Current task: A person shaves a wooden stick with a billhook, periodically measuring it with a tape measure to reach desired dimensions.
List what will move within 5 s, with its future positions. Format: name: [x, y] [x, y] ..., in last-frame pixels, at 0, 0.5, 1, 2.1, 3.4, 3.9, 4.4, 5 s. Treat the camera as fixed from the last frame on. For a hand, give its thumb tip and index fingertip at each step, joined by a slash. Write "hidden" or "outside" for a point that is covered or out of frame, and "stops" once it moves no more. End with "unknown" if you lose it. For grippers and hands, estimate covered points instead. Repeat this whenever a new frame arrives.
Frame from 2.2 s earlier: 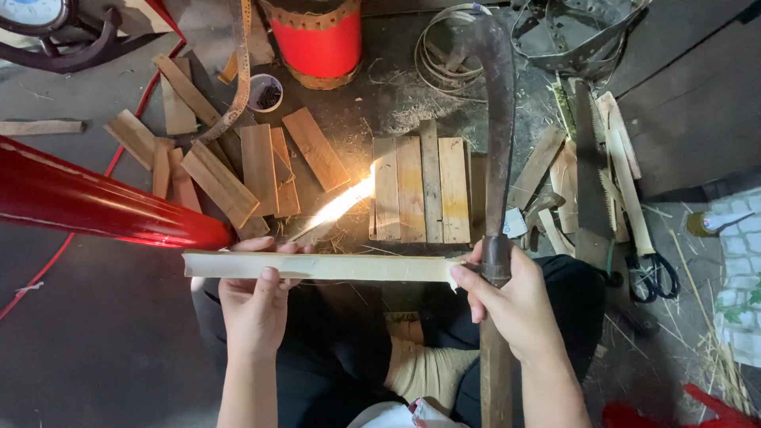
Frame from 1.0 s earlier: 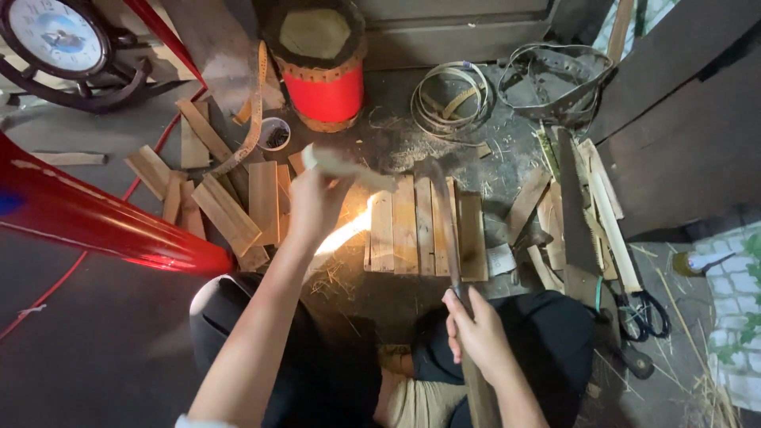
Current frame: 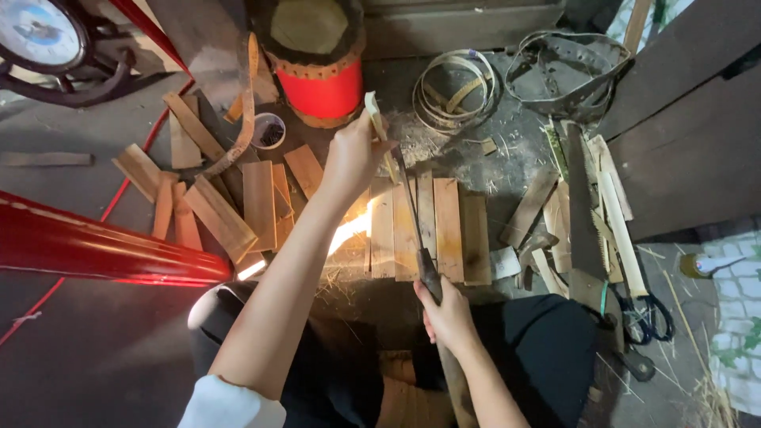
pale split bamboo stick: [383, 137] [381, 135] [379, 126] [386, 151] [384, 159] stops
billhook with wooden handle: [424, 259] [429, 249] [420, 245] [415, 254] [421, 247] [435, 230] [414, 248] [433, 253]
left hand: [392, 146]/[381, 128] [394, 142]/[381, 125] [391, 138]/[377, 121] [342, 60]/[360, 97] [323, 61]/[349, 71] stops
right hand: [416, 284]/[422, 303] [421, 263]/[422, 284] [411, 265]/[418, 281] [409, 286]/[422, 287] [447, 261]/[422, 269] [430, 266]/[435, 274] [409, 277]/[422, 268] [426, 292]/[433, 295]

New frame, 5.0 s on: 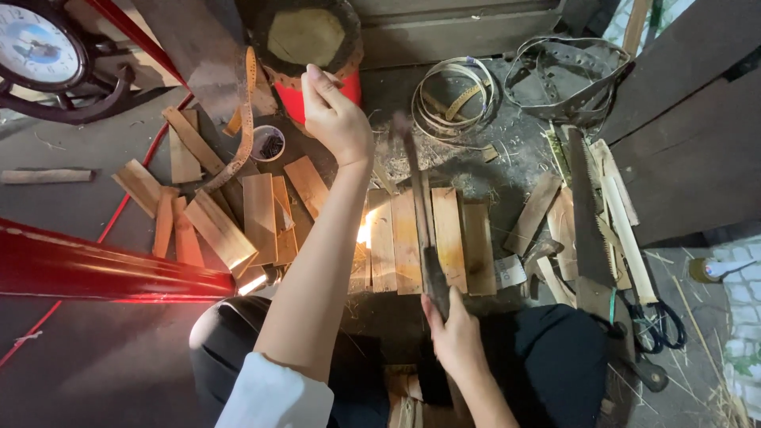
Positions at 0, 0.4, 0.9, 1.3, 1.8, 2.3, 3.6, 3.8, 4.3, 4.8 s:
billhook with wooden handle: [432, 262] [436, 267] [413, 273] [420, 265] [413, 268] [413, 266] [410, 263] [412, 255] [415, 264] [414, 262]
left hand: [315, 74]/[338, 85] [314, 73]/[338, 84] [326, 61]/[349, 75] [324, 60]/[347, 72] [334, 59]/[354, 77] [332, 49]/[350, 66] [319, 59]/[337, 68] [327, 58]/[346, 72] [326, 60]/[343, 68] [322, 61]/[339, 76]
right hand: [426, 301]/[433, 305] [428, 310]/[440, 306] [404, 312]/[422, 306] [411, 304]/[430, 304] [405, 305]/[407, 311] [407, 303]/[419, 303] [403, 299]/[415, 290] [404, 292]/[409, 300] [410, 301]/[421, 308] [412, 301]/[422, 302]

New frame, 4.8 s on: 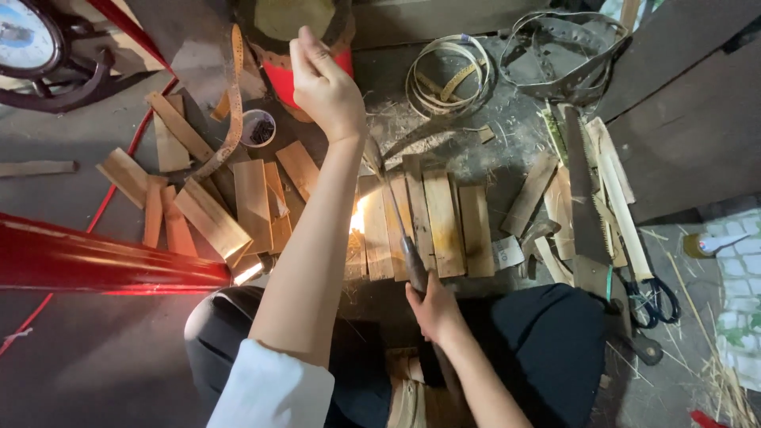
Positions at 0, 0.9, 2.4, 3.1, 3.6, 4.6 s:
pale split bamboo stick: [370, 155] [381, 171] [370, 164] [344, 144] [289, 284] [311, 290]
billhook with wooden handle: [410, 250] [409, 254] [424, 235] [452, 275] [515, 337] [615, 332]
left hand: [308, 39]/[328, 56] [336, 37]/[354, 56] [305, 38]/[326, 54] [272, 77]/[275, 55] [85, 322]/[132, 290] [141, 322]/[186, 299]
right hand: [409, 289]/[419, 289] [400, 289]/[407, 294] [418, 276]/[425, 271] [435, 293]/[442, 300] [497, 365]/[500, 368] [590, 366]/[609, 365]

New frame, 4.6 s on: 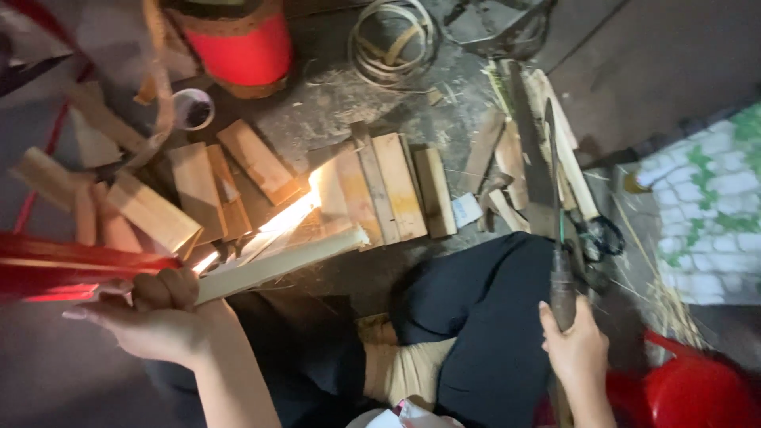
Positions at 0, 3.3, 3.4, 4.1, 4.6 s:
pale split bamboo stick: [264, 269] [227, 326] [238, 264] [309, 247] [275, 134]
billhook with wooden handle: [561, 273] [646, 346] [646, 346] [646, 346] hidden
left hand: [67, 319]/[121, 291] [196, 207]/[230, 218] [218, 183]/[246, 236] [305, 39]/[336, 149] outside/[264, 23]
right hand: [545, 311]/[561, 309] [388, 335]/[387, 301] [420, 346]/[411, 323] outside [472, 70]/outside

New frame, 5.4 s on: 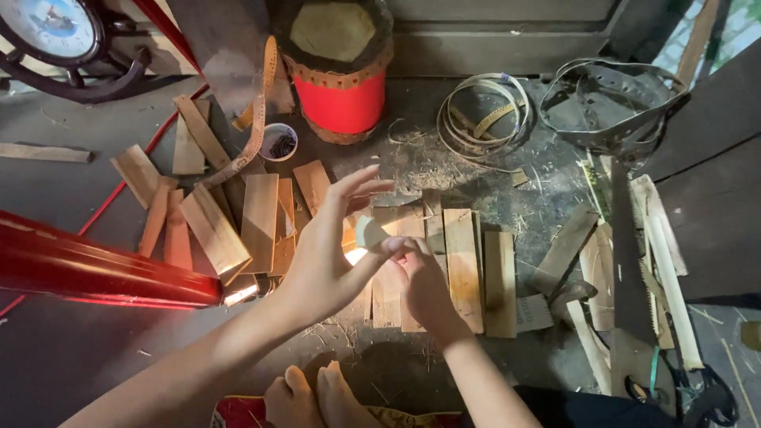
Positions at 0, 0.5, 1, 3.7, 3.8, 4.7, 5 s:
pale split bamboo stick: [376, 235] [381, 231] [458, 307] hidden [409, 338] [409, 368] [409, 358]
left hand: [397, 247]/[376, 171] [385, 239]/[386, 215] outside/[474, 423] unknown
right hand: [390, 263]/[386, 246] [413, 278]/[421, 254] [484, 313]/[424, 293] [542, 417]/[537, 396] [597, 405]/[595, 387] [629, 363]/[630, 359] [596, 337]/[603, 321]

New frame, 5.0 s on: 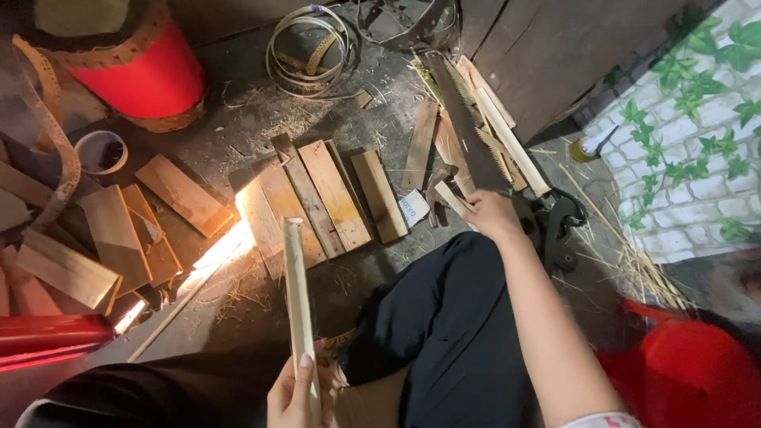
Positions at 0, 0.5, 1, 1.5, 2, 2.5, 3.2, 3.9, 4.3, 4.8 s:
pale split bamboo stick: [300, 315] [295, 312] [292, 279] [284, 282] [287, 273] [276, 280] [241, 290] [239, 294] [246, 286] [252, 291]
billhook with wooden handle: [554, 244] [554, 244] [554, 244] [554, 244] [547, 284] [544, 294] [188, 387] [189, 382] [209, 377] [200, 366]
short bamboo offcut: [457, 203] [446, 201] [428, 209] [438, 214] stops
left hand: [302, 358]/[321, 343] [301, 356]/[318, 340] [308, 325]/[315, 310] [302, 323]/[308, 311] [306, 318]/[312, 306] [280, 324]/[303, 318] [239, 378]/[251, 340] [223, 414]/[225, 370] [241, 387]/[251, 392] [241, 390]/[260, 387]
right hand: [467, 219]/[470, 204] [460, 214]/[462, 203] [433, 215]/[437, 203] [480, 192]/[480, 179] [548, 300]/[558, 292] [557, 299]/[557, 285] [291, 380]/[298, 373] [282, 389]/[301, 361] [296, 383]/[317, 360] [293, 376]/[313, 346]

